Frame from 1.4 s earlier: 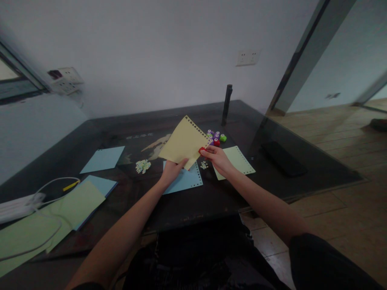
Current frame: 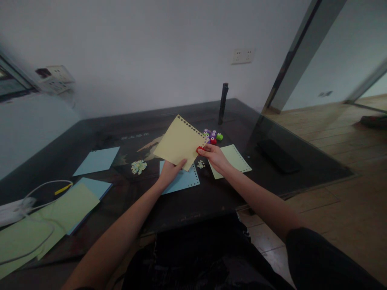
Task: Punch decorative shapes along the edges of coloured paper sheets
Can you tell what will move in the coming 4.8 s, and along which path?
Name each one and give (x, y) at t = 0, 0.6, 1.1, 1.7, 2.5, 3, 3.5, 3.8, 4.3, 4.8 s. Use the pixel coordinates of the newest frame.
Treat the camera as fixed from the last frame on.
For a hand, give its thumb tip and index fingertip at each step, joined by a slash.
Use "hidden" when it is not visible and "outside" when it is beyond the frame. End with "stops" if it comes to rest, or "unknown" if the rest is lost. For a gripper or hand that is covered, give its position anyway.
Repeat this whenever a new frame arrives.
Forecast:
left hand: (185, 160)/(184, 158) (184, 159)/(184, 153) (183, 158)/(183, 152) (182, 157)/(182, 157) (180, 156)/(180, 157) stops
right hand: (197, 151)/(198, 149) (197, 151)/(198, 149) (196, 152)/(197, 150) (198, 151)/(197, 150) (206, 141)/(201, 154) (205, 142)/(202, 154) (203, 145)/(201, 153) (201, 150)/(199, 153) (202, 149)/(199, 151) (205, 143)/(202, 148)

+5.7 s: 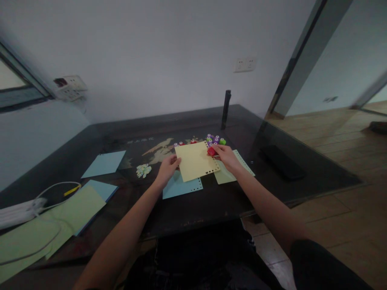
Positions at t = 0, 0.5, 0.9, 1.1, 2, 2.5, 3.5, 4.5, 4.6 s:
yellow perforated paper sheet: (196, 160) (226, 158) (231, 165) stops
red craft punch: (212, 151) (238, 149) (243, 157) (242, 157) (245, 155) (246, 153) (207, 156) stops
left hand: (183, 159)/(184, 158) (208, 155)/(205, 150) (215, 163)/(213, 159) (215, 164)/(213, 160) (215, 164)/(213, 154) (215, 164)/(214, 154) (205, 159)/(204, 155) (199, 159)/(202, 156) (198, 160)/(201, 156)
right hand: (211, 144)/(209, 149) (238, 142)/(235, 148) (242, 152)/(240, 158) (241, 152)/(240, 159) (247, 148)/(244, 152) (247, 147)/(244, 151) (207, 150)/(205, 153) (204, 153)/(203, 156) (203, 156)/(201, 158)

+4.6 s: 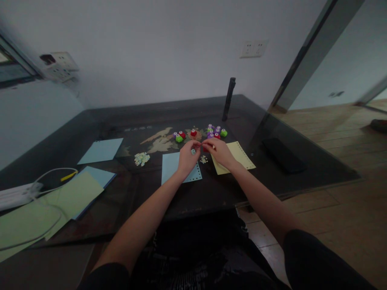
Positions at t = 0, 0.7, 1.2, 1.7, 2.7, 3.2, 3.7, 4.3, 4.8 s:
red craft punch: (206, 147) (209, 148) (209, 148) (210, 146) (213, 145) (215, 138) (231, 130) (226, 135) (233, 132)
left hand: (198, 150)/(201, 147) (202, 151)/(204, 148) (205, 152)/(207, 150) (204, 151)/(205, 151) (202, 158)/(204, 158) (203, 157)/(205, 155) (203, 158)/(206, 153) (202, 157)/(206, 152) (201, 155)/(206, 151)
right hand: (203, 146)/(201, 148) (208, 141)/(206, 146) (208, 142)/(206, 147) (210, 141)/(208, 145) (213, 138)/(210, 141) (217, 132)/(216, 134) (229, 133)/(229, 128) (225, 139)/(223, 134) (232, 133)/(232, 130)

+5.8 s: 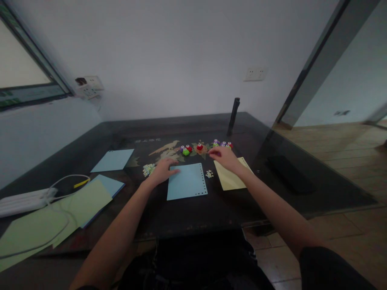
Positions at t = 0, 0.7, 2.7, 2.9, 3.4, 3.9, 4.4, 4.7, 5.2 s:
blue perforated paper sheet: (187, 180) (186, 181) (195, 153) (206, 138) (222, 133) (224, 134) (223, 134) stops
left hand: (179, 170)/(179, 164) (181, 176)/(180, 165) (179, 158)/(180, 164) (178, 159)/(180, 162) (181, 156)/(183, 156) (196, 148)/(197, 143) (198, 153)/(197, 150) (199, 155)/(198, 151) (177, 146)/(180, 144)
right hand: (212, 155)/(209, 153) (199, 170)/(198, 163) (203, 164)/(204, 163) (209, 153)/(210, 151) (220, 149)/(222, 148) (220, 150)/(223, 147) (219, 151)/(221, 149) stops

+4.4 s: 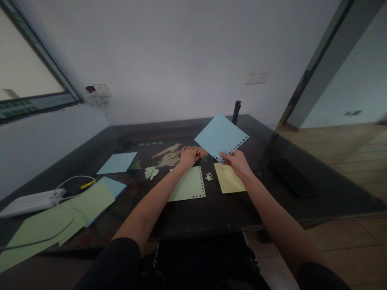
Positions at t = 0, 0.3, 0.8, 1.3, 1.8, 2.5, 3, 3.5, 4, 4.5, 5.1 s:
blue perforated paper sheet: (221, 137) (219, 138) (219, 138) (219, 137) (217, 140) (218, 139) (216, 138) (212, 141) (205, 148) stops
green craft punch: (187, 155) (187, 155) (187, 155) (187, 155) (186, 156) (201, 161) (205, 164) stops
left hand: (199, 156)/(198, 153) (199, 158)/(198, 154) (178, 149)/(181, 147) (186, 154)/(186, 151) (190, 159)/(186, 154) (203, 162)/(201, 158) (207, 166)/(206, 160) (209, 168)/(207, 164) (207, 166)/(206, 166) stops
right hand: (219, 154)/(221, 152) (217, 154)/(220, 152) (218, 154)/(220, 153) (218, 154)/(220, 153) (216, 157)/(218, 154) (215, 157)/(217, 155) (213, 159)/(216, 158) (210, 160)/(214, 160) (210, 161)/(211, 161) (209, 163)/(210, 163) (209, 163)/(210, 164)

